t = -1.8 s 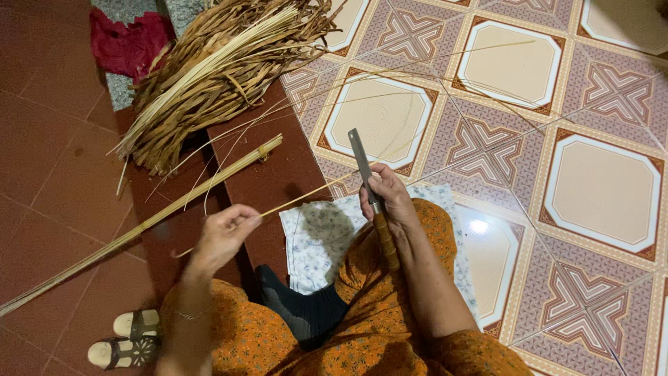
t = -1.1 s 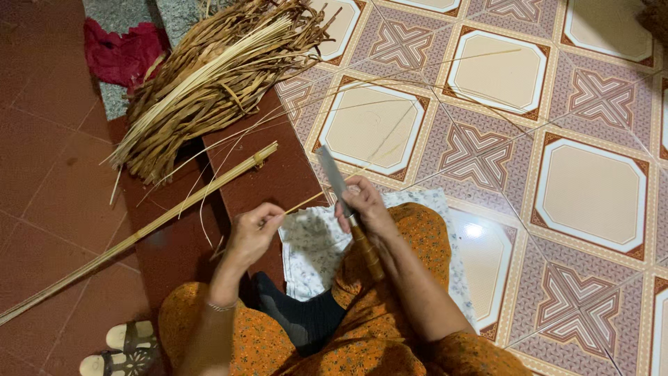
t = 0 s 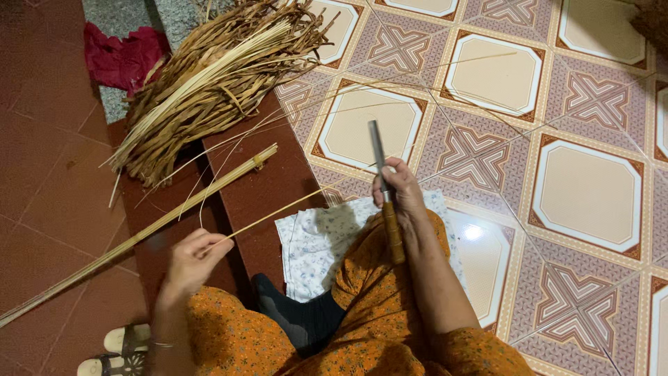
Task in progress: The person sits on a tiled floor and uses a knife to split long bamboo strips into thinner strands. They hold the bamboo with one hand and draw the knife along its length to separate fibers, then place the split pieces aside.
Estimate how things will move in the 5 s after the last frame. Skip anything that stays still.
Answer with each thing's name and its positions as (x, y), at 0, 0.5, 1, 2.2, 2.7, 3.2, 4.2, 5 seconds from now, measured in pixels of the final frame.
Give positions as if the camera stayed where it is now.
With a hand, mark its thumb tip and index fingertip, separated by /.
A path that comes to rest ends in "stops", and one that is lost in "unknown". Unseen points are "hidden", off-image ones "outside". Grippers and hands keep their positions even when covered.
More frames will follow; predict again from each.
knife with wooden handle: (386, 194) (418, 179) (397, 193) (301, 234) (313, 180) (343, 155) (344, 156) (356, 151)
thin bamboo strip: (297, 201) (213, 214) (9, 238) (167, 195) (227, 160) (286, 140) (338, 132) (331, 138)
left hand: (228, 247)/(229, 242) (169, 237)/(170, 237) outside (169, 184)/(185, 187) (225, 157)/(234, 161) (293, 141)/(290, 138) (302, 152)/(305, 156) (284, 162)/(287, 165)
right hand: (384, 169)/(383, 163) (422, 155)/(421, 155) (395, 165)/(385, 159) (289, 226)/(273, 195) (304, 159)/(295, 136) (338, 132)/(330, 134) (339, 134)/(337, 138) (352, 129)/(350, 131)

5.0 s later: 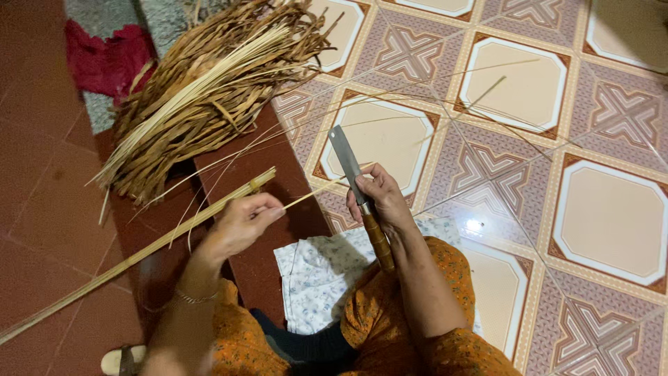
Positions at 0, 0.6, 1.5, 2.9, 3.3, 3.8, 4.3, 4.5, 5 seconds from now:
knife with wooden handle: (363, 202) (408, 186) (505, 139) (344, 209) (336, 223) (318, 237) stops
thin bamboo strip: (334, 184) (301, 189) (141, 199) hidden hidden hidden hidden hidden hidden
thin bamboo strip: hidden hidden hidden hidden hidden (162, 249) (172, 247) (195, 236) (251, 198)
tied bundle of long bamboo strips: (139, 255) (139, 255) (139, 255) (119, 264) (121, 260) (128, 267) (124, 270) (121, 271) (104, 273)
left hand: (280, 212)/(284, 213) (233, 215)/(236, 213) (132, 210)/(132, 207) (248, 181)/(254, 183) (270, 176)/(279, 169) (312, 180)/(313, 180) (273, 226)/(273, 197) (250, 218)/(258, 213) (223, 218)/(225, 216)
right hand: (359, 176)/(357, 176) (406, 159)/(406, 161) (522, 120)/(509, 118) (349, 189)/(347, 180) (334, 206)/(336, 190) (312, 220)/(316, 204) (323, 180)/(319, 188) (368, 159)/(357, 170) (351, 164)/(358, 147)

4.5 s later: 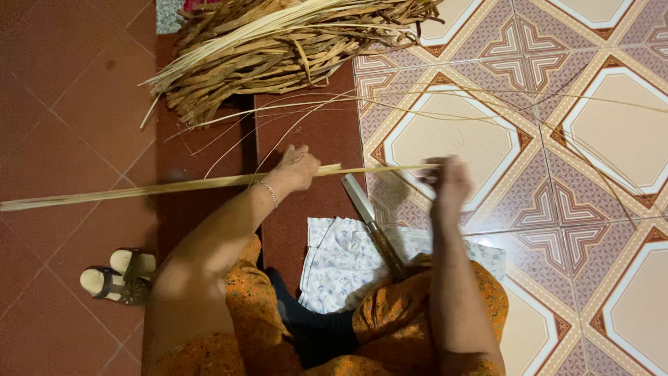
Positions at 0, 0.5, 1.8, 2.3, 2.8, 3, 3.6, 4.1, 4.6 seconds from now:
knife with wooden handle: (373, 226) (373, 226) (373, 226) (373, 226) (373, 226) (373, 226) (373, 226) (377, 205) (411, 214)
thin bamboo strip: (250, 179) (315, 159) (336, 168) (413, 216) (440, 212) (374, 169) (313, 166) (290, 172) (273, 178)
tied bundle of long bamboo strips: (172, 187) (157, 184) (141, 178) stops
left hand: (304, 176)/(312, 173) (277, 167)/(279, 165) (244, 162)/(253, 149) (329, 185)/(337, 186) (279, 140)/(282, 133) (195, 104)/(180, 84) (302, 168)/(303, 166) stops
right hand: (453, 161)/(434, 167) (435, 160)/(446, 143) (638, 219)/(632, 208) unknown

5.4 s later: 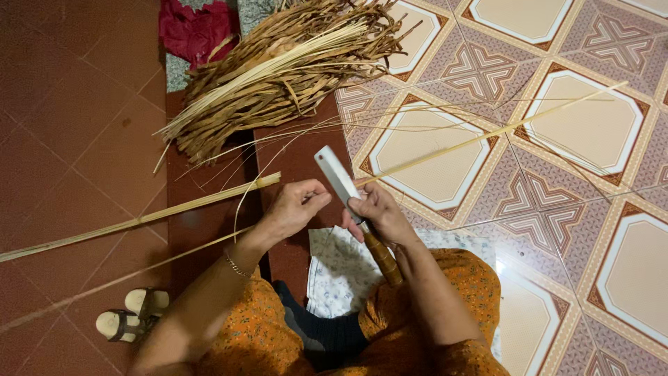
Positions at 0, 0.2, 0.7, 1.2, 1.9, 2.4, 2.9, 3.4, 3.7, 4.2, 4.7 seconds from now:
knife with wooden handle: (360, 217) (386, 206) (375, 209) (387, 205) (364, 214) (405, 200) (387, 208) (438, 191) (362, 221) (364, 217) (395, 205)
thin bamboo strip: (324, 195) (323, 194) (313, 197) (291, 201) (268, 212) (247, 214) (209, 245) (285, 194) (311, 194) (321, 199) (300, 195)
left hand: (327, 197)/(326, 200) (319, 198)/(320, 199) (315, 198)/(317, 199) (304, 201)/(307, 201) (310, 204)/(312, 204) (293, 204)/(295, 205) (306, 193)/(308, 196) (288, 199)/(286, 198) (309, 199)/(309, 203) (313, 204)/(318, 203) (283, 199)/(287, 203)
right hand: (353, 198)/(349, 190) (381, 184)/(381, 182) (366, 191)/(362, 189) (382, 187)/(374, 187) (361, 194)/(354, 191) (402, 181)/(393, 175) (383, 187)/(382, 161) (439, 164)/(436, 145) (355, 200)/(353, 179) (357, 201)/(354, 196) (390, 185)/(383, 177)

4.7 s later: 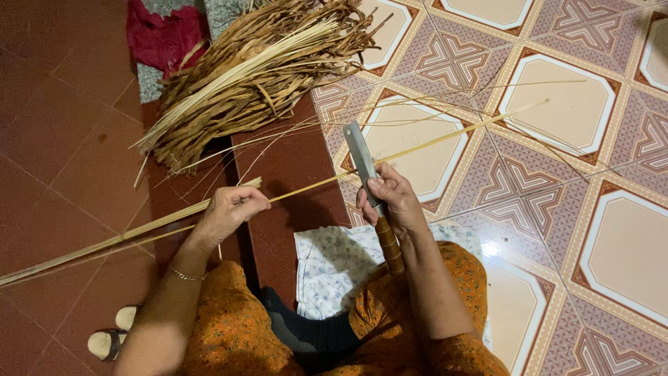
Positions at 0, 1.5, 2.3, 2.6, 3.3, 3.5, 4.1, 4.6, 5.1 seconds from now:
knife with wooden handle: (376, 200) (363, 208) (395, 186) (385, 198) (358, 226) (341, 233) (349, 230) (339, 243) (342, 243)
thin bamboo strip: (280, 197) (217, 228) (165, 226) (157, 222) (162, 223) (166, 229) (164, 231) (168, 233) (170, 231)
left hand: (265, 203)/(269, 206) (280, 206)/(283, 203) (277, 197)/(278, 196) (277, 194)/(274, 192) (281, 200)/(280, 196) (299, 202)/(302, 197) (302, 205)/(306, 204) (307, 212)/(307, 210) (307, 212)/(308, 210)
right hand: (370, 180)/(363, 171) (350, 186)/(342, 174) (395, 155)/(388, 140) (383, 161)/(377, 149) (362, 198)/(343, 199) (341, 204)/(329, 223) (347, 202)/(327, 186) (341, 215)/(311, 205) (346, 215)/(327, 235)

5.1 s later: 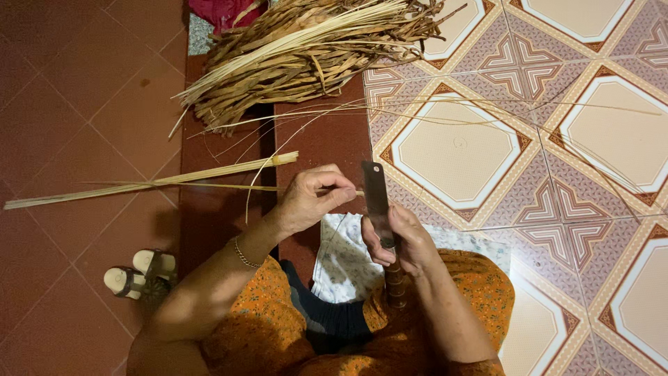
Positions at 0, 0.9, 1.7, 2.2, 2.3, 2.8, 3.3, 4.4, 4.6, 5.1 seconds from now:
knife with wooden handle: (385, 234) (382, 235) (386, 234) (386, 227) (407, 222) (387, 229) (405, 223) (394, 223) (427, 211) (482, 204)
thin bamboo strip: (219, 186) (218, 188) (238, 191) (249, 199) (268, 189) (278, 202) (306, 194) (344, 195) (311, 176) (314, 170)
left hand: (353, 195)/(354, 193) (355, 198)/(353, 199) (351, 201)/(351, 203) (355, 201)/(355, 200) (345, 197)/(346, 197) (349, 205)/(350, 205) (336, 196)/(337, 199) (333, 197)/(331, 200) (320, 180)/(320, 182) (316, 174)/(313, 175)
right hand: (396, 207)/(370, 223) (392, 208)/(362, 196) (406, 205)/(359, 197) (404, 200)/(367, 198) (426, 196)/(379, 185) (405, 203)/(360, 195) (427, 196)/(381, 185) (415, 193)/(370, 184) (459, 177)/(412, 168) (530, 180)/(500, 146)

